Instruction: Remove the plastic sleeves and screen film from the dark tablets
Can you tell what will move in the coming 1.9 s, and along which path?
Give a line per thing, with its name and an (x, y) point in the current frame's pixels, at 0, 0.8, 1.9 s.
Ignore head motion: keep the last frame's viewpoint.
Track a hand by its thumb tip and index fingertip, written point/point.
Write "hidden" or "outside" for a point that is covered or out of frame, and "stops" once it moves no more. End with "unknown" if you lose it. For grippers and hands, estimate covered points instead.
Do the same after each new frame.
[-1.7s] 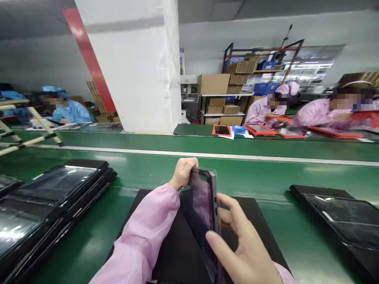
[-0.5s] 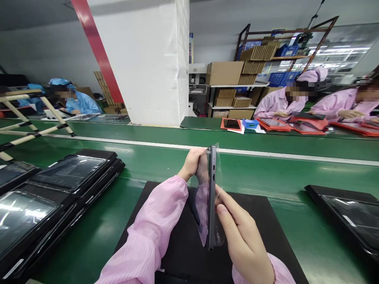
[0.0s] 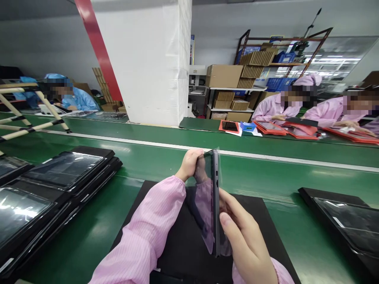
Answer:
dark tablet with clear plastic cover: (211, 201) (212, 199) (192, 246)
left hand: (205, 147)/(196, 160) (202, 147)/(196, 159) (178, 173)/(178, 189)
right hand: (220, 209)/(210, 186) (216, 237)/(214, 185) (218, 234)/(205, 214)

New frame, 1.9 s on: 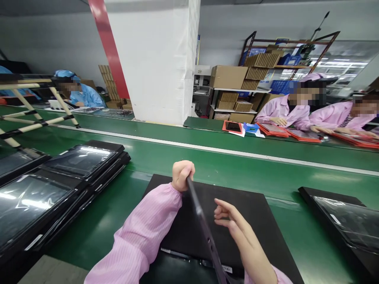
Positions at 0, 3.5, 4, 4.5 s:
dark tablet with clear plastic cover: (204, 227) (219, 217) (229, 193) hidden
stack of black foam trays with tablets: (53, 193) (53, 193) (53, 193) (63, 187)
left hand: (191, 165)/(190, 181) (202, 239)/(207, 221) outside outside
right hand: (227, 218)/(214, 203) (223, 242)/(226, 230) unknown

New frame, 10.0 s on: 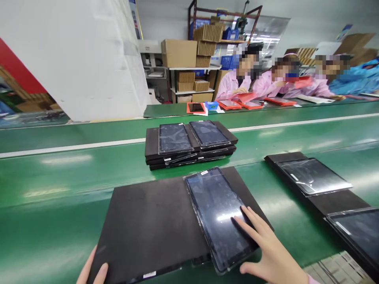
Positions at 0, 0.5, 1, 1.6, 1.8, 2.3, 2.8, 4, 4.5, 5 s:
dark tablet with clear plastic cover: (220, 215) (213, 212) (216, 215) (215, 213) (215, 213) (215, 213) (215, 213) (214, 210) (175, 199) (173, 195)
clear screen film: (220, 215) (213, 212) (215, 215) (214, 212) (214, 212) (214, 212) (194, 200) (197, 198) (187, 193) (176, 187)
right hand: (237, 255)/(235, 216) (227, 251)/(222, 218) (217, 187)/(218, 174) (211, 173)/(211, 169) (213, 173)/(213, 168) (250, 215)/(244, 197) (264, 216)/(258, 204) (222, 245)/(209, 211) (178, 253)/(173, 212) (177, 253)/(173, 222)

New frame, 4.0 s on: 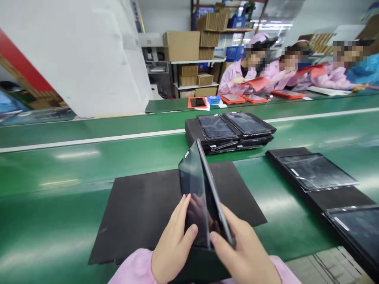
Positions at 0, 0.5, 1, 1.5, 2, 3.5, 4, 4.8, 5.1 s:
dark tablet with clear plastic cover: (207, 201) (169, 188) (166, 185) (164, 181) (166, 181) (176, 191) stops
clear screen film: (193, 189) (183, 184) (172, 178) (159, 171) (160, 171) (175, 189) hidden hidden hidden
left hand: (192, 223)/(188, 198) (154, 209)/(168, 184) unknown
right hand: (210, 231)/(200, 200) (168, 236)/(161, 197) (163, 233)/(163, 207) (155, 191)/(165, 197) (163, 187)/(169, 196) (174, 217)/(169, 186) (168, 176)/(171, 164) (173, 167)/(172, 166) (173, 170)/(172, 165)

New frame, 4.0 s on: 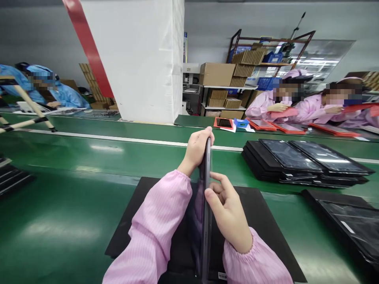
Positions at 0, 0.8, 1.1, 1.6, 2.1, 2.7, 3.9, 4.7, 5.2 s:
dark tablet with clear plastic cover: (205, 207) (204, 201) (205, 202) (206, 201) (206, 202) (206, 202) (212, 206) (217, 200) (218, 200)
left hand: (213, 119)/(212, 145) (207, 121)/(210, 144) (208, 120)/(210, 145) (211, 121)/(212, 145) (213, 127)/(216, 145) (213, 127)/(216, 144) (207, 128)/(217, 141) (219, 126)/(225, 146) (220, 131)/(229, 145)
right hand: (203, 187)/(204, 177) (208, 180)/(205, 179) (208, 183)/(206, 178) (209, 185)/(206, 179) (210, 181)/(208, 171) (210, 182)/(208, 170) (214, 206)/(215, 170) (222, 193)/(225, 174) (229, 188)/(225, 172)

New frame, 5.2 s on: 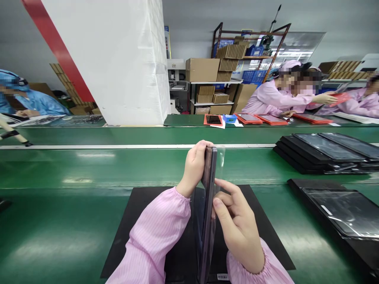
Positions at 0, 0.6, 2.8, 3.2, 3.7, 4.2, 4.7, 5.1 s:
dark tablet with clear plastic cover: (207, 211) (211, 214) (216, 196) (206, 199) (198, 189) (198, 191) (202, 190) (202, 190)
left hand: (204, 138)/(214, 150) (210, 143)/(222, 155) (197, 137)/(204, 151) (202, 145)/(203, 157) (192, 137)/(193, 152) stops
right hand: (216, 197)/(212, 182) (221, 202)/(217, 181) (225, 232)/(225, 222) (215, 222)/(220, 227) (211, 205)/(207, 222) (212, 205)/(210, 225) (213, 205)/(215, 224) (211, 233)/(212, 220)

